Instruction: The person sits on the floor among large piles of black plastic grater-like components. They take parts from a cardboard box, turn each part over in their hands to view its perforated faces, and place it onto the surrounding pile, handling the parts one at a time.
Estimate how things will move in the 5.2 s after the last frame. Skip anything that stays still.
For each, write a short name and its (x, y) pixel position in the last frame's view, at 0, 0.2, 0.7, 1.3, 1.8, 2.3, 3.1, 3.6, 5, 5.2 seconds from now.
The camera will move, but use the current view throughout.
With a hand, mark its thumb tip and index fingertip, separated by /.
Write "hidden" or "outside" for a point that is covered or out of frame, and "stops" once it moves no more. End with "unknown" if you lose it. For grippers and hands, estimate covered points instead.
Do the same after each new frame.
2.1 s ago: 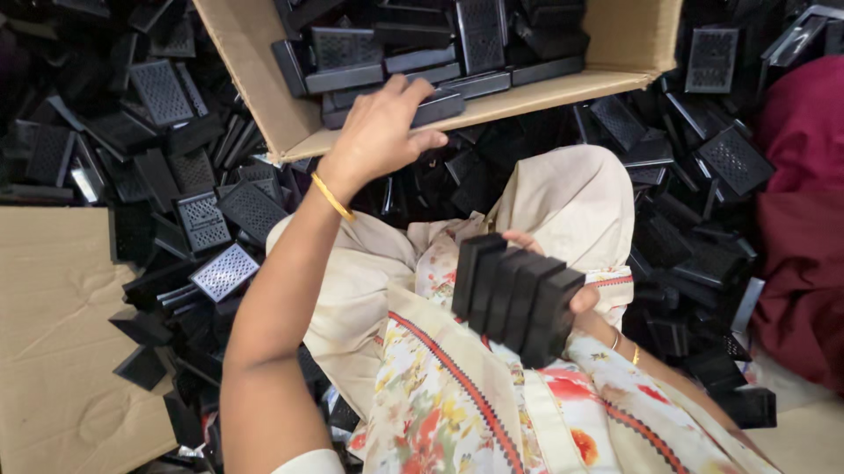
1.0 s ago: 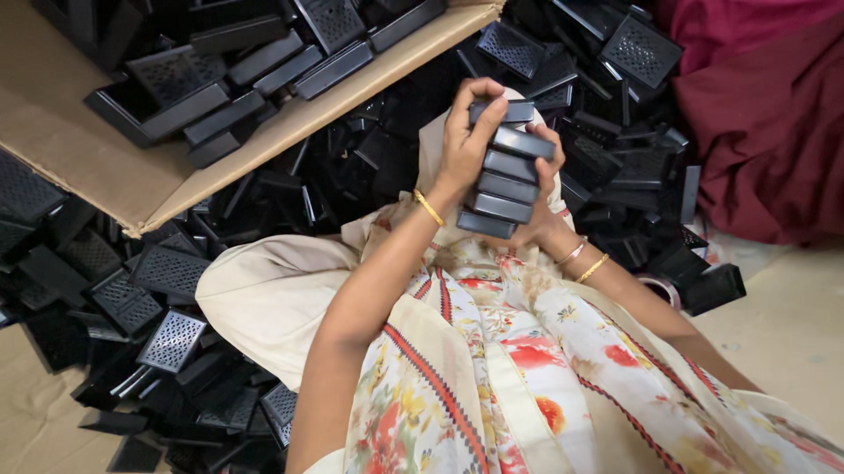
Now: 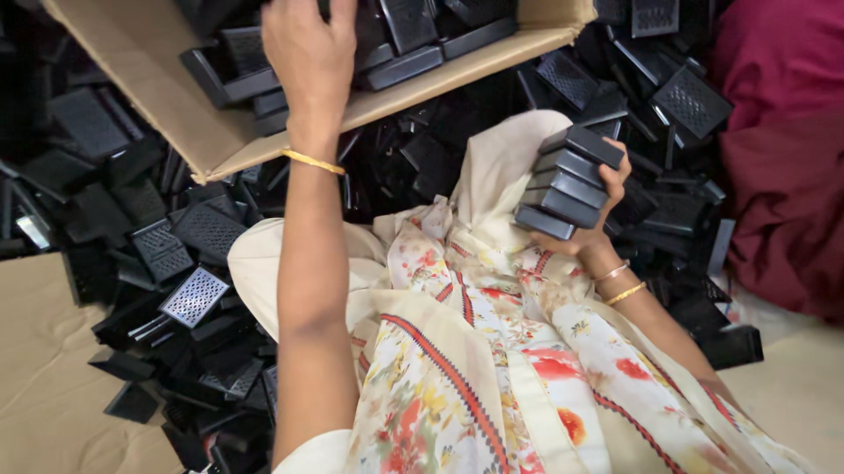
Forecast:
stack of black plastic cases: (567, 183) (566, 183) (565, 174) (566, 174) (566, 174) (574, 149) (577, 179) (582, 181) (574, 185) (571, 185)
left hand: outside (360, 2)/(338, 0) (466, 434)/(456, 436) (492, 404)/(513, 410) (499, 378)/(505, 393) (511, 269)/(527, 251) (563, 192)/(548, 128) (570, 188)/(554, 125) (561, 195)/(550, 131) (557, 194)/(546, 131)
right hand: (529, 234)/(603, 167) (527, 236)/(600, 167) (534, 226)/(599, 159) (534, 224)/(594, 158) (535, 223)/(594, 158) (531, 226)/(597, 164) (546, 236)/(578, 153) (555, 236)/(619, 161) (537, 235)/(599, 154) (532, 229)/(614, 163)

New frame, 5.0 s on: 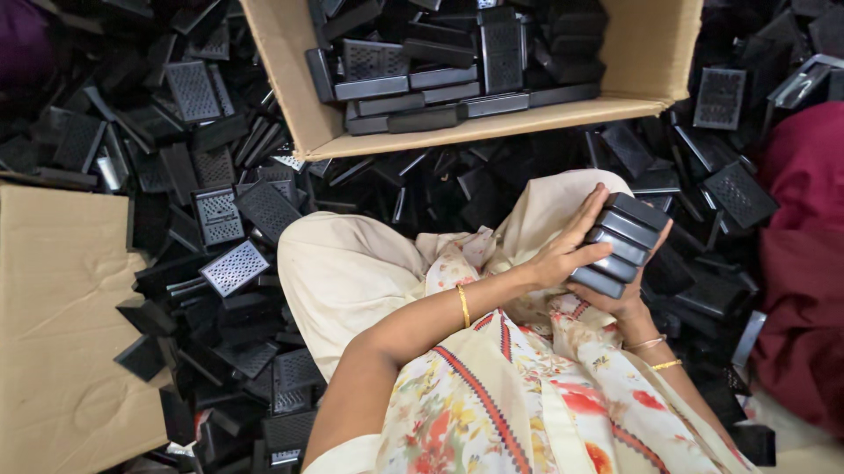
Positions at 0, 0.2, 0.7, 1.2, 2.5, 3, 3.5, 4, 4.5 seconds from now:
stack of black plastic cases: (617, 245) (615, 244) (610, 242) (612, 247) outside outside outside (819, 153) (623, 224)
left hand: (605, 251)/(603, 191) (602, 248)/(600, 189) (596, 247)/(594, 187) (599, 257)/(595, 192) (498, 275)/(499, 272) (498, 276)/(498, 273) (499, 275)/(499, 273) (503, 264)/(506, 259) (626, 231)/(593, 171)
right hand: (570, 286)/(644, 222) (564, 279)/(661, 232) (565, 286)/(658, 213) (558, 287)/(616, 223) outside outside outside (821, 186)/(816, 134) (625, 230)/(607, 205)

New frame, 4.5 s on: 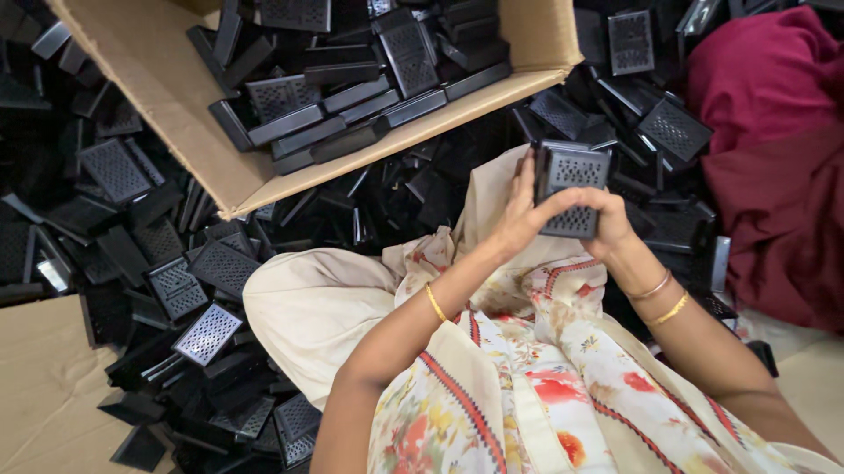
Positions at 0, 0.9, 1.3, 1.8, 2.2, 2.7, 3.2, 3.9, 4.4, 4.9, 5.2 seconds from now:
stack of black plastic cases: (572, 188) (562, 194) (556, 185) (560, 174) (560, 177) (634, 145) (613, 153) (554, 181) (554, 182) (562, 186) (562, 120)
left hand: (574, 196)/(532, 144) (568, 211)/(528, 152) (562, 194)/(542, 154) (562, 171)/(522, 143) (558, 163)/(529, 144) (639, 128)/(584, 108) (621, 136)/(583, 113) (556, 169)/(548, 152) (555, 169)/(545, 152) (567, 176)/(551, 146) (561, 165)/(497, 76)
right hand: (576, 193)/(555, 173) (570, 187)/(551, 175) (570, 178)/(548, 175) (581, 160)/(559, 158) (576, 172)/(557, 168) (645, 158)/(630, 136) (624, 165)/(608, 147) (563, 189)/(547, 174) (563, 188)/(549, 173) (574, 196)/(565, 169) (576, 187)/(598, 66)

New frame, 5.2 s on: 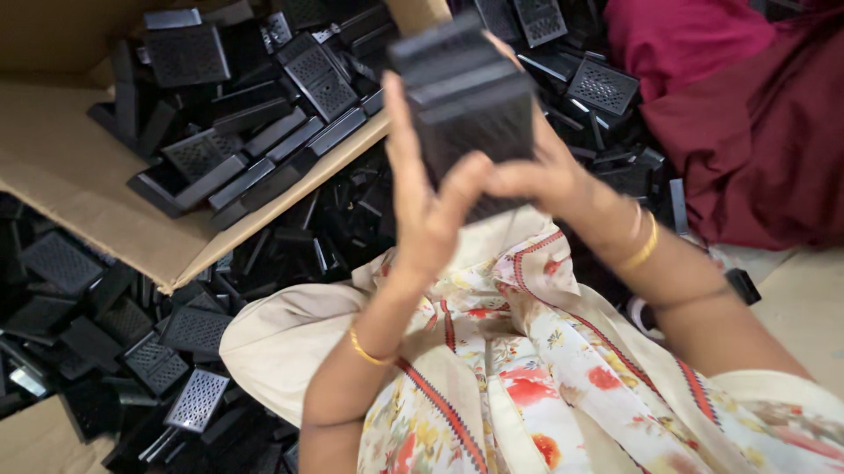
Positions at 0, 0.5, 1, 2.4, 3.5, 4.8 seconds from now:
stack of black plastic cases: (468, 118) (311, 63) (308, 50) (317, 85) stops
black perforated case half: hidden hidden hidden (415, 216) (390, 209) (430, 235)
black perforated case half: hidden hidden hidden hidden (484, 146) (439, 221)
left hand: (475, 166)/(392, 91) (289, 50)/(324, 46) (289, 39)/(312, 41) (443, 237)/(395, 184) (409, 230)/(375, 194) (461, 272)/(415, 227)
right hand: (497, 183)/(491, 56) (307, 59)/(311, 63) (298, 34)/(327, 26) (437, 239)/(422, 230) (494, 176)/(494, 152) (463, 262)/(456, 192)

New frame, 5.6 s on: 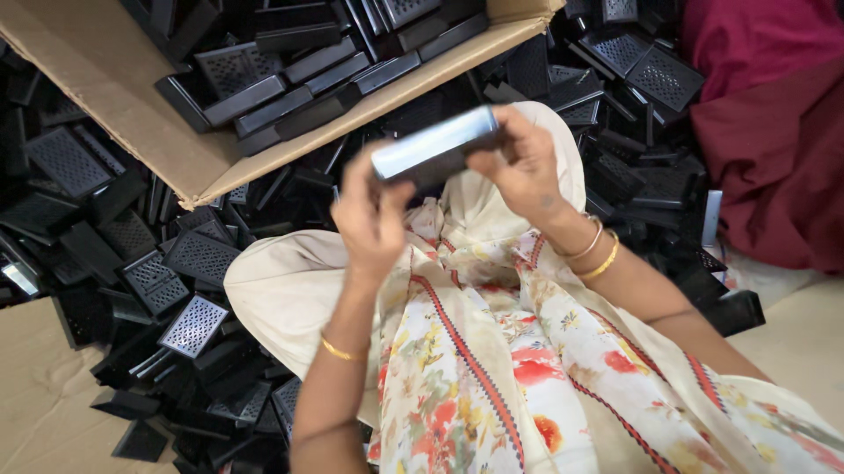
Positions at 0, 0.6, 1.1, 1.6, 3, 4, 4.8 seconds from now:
black perforated case half: (435, 150) (445, 20) (457, 22) stops
black perforated case half: hidden hidden hidden hidden (522, 160) (473, 176) (454, 148)
left hand: (392, 174)/(377, 138) (412, 27)/outside (427, 157)/(423, 144) (417, 162)/(418, 150) (463, 192)/(406, 128) (476, 212)/(433, 145) (427, 188)/(411, 161)
right hand: (465, 152)/(469, 113) (557, 45)/(570, 24) unknown

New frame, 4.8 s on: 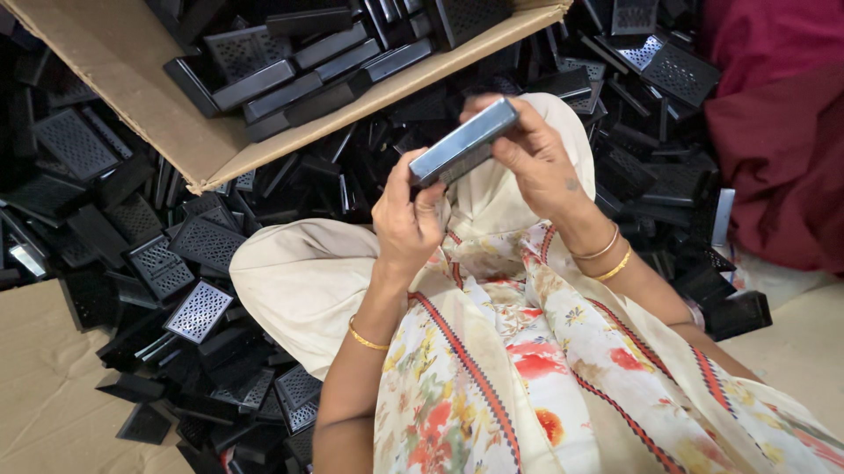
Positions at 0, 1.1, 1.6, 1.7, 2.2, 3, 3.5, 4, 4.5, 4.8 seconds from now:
black perforated case half: hidden hidden (591, 20) (548, 73) (426, 168) (417, 178) (464, 178) (475, 186) (491, 182) (483, 166)
black perforated case half: hidden hidden hidden hidden hidden (552, 63) (506, 179) (487, 181) (502, 178) (491, 166)
left hand: (436, 179)/(420, 150) (423, 115)/(409, 94) (399, 184)/(389, 170) (443, 185)/(429, 158) (450, 196)/(417, 151) (442, 205)/(403, 161) (481, 213)/(456, 153) (485, 227)/(464, 158) (498, 239)/(477, 166) (454, 199)/(449, 164)
right hand: (496, 148)/(490, 110) (585, 38)/(607, 13) (576, 42)/outside (547, 116)/(554, 59) (536, 41)/(554, 30) (550, 86)/(565, 62) (518, 206)/(507, 105) (495, 222)/(499, 107) (513, 212)/(533, 83) (518, 163)/(506, 109)

